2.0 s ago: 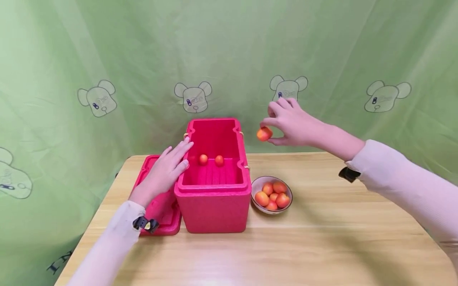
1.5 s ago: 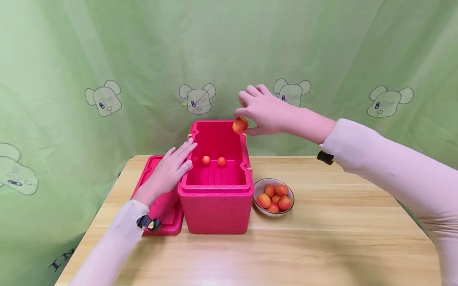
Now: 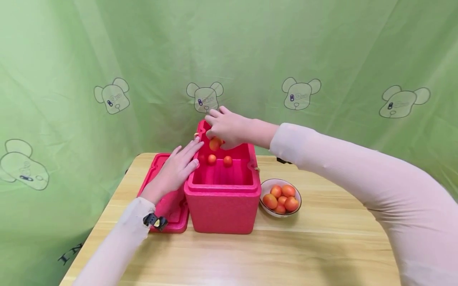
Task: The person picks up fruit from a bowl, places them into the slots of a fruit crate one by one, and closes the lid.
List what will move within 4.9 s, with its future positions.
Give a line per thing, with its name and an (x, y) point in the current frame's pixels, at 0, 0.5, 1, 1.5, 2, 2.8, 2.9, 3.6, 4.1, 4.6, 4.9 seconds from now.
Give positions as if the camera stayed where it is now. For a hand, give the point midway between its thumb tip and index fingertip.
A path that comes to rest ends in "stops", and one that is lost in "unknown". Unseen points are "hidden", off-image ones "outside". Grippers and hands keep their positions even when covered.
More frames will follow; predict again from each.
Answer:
red-orange fruit: (215, 144) (216, 152) (218, 156) (223, 166) stops
right hand: (227, 145) (227, 151) (228, 154) (229, 154) (237, 149) (281, 149) (284, 154) (283, 183) (283, 194) (282, 199) (282, 200)

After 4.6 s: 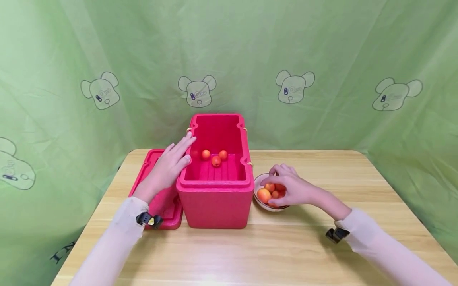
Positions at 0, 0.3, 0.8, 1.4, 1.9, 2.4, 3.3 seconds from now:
yellow-orange oval fruit: (263, 195) (263, 195) (264, 196) (264, 196) (266, 194) (266, 175) (258, 122)
right hand: (276, 194) (276, 195) (276, 197) (276, 196) (279, 195) (280, 177) (274, 125)

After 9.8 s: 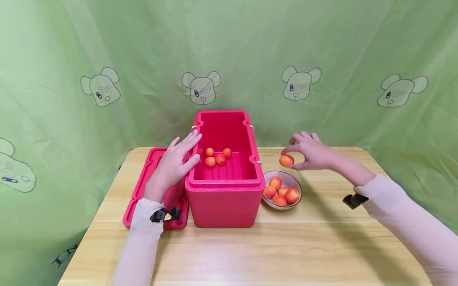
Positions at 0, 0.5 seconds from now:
orange oval fruit: (286, 160) (276, 116)
right hand: (296, 162) (287, 118)

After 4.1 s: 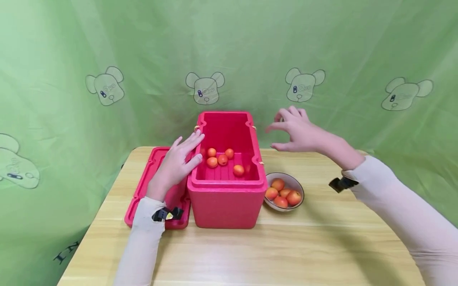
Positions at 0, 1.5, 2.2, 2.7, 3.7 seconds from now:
red-orange oval fruit: (293, 198) (294, 196) (289, 189) (290, 166) (263, 117)
right hand: (279, 141) (307, 196) (303, 186) (301, 166) (275, 119)

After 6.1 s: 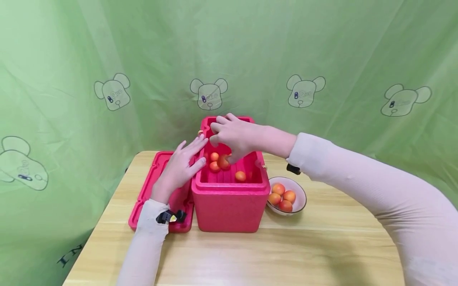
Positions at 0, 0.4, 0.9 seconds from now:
red-orange oval fruit: (224, 162) (222, 177) (222, 177)
right hand: (233, 155) (231, 154) (241, 144)

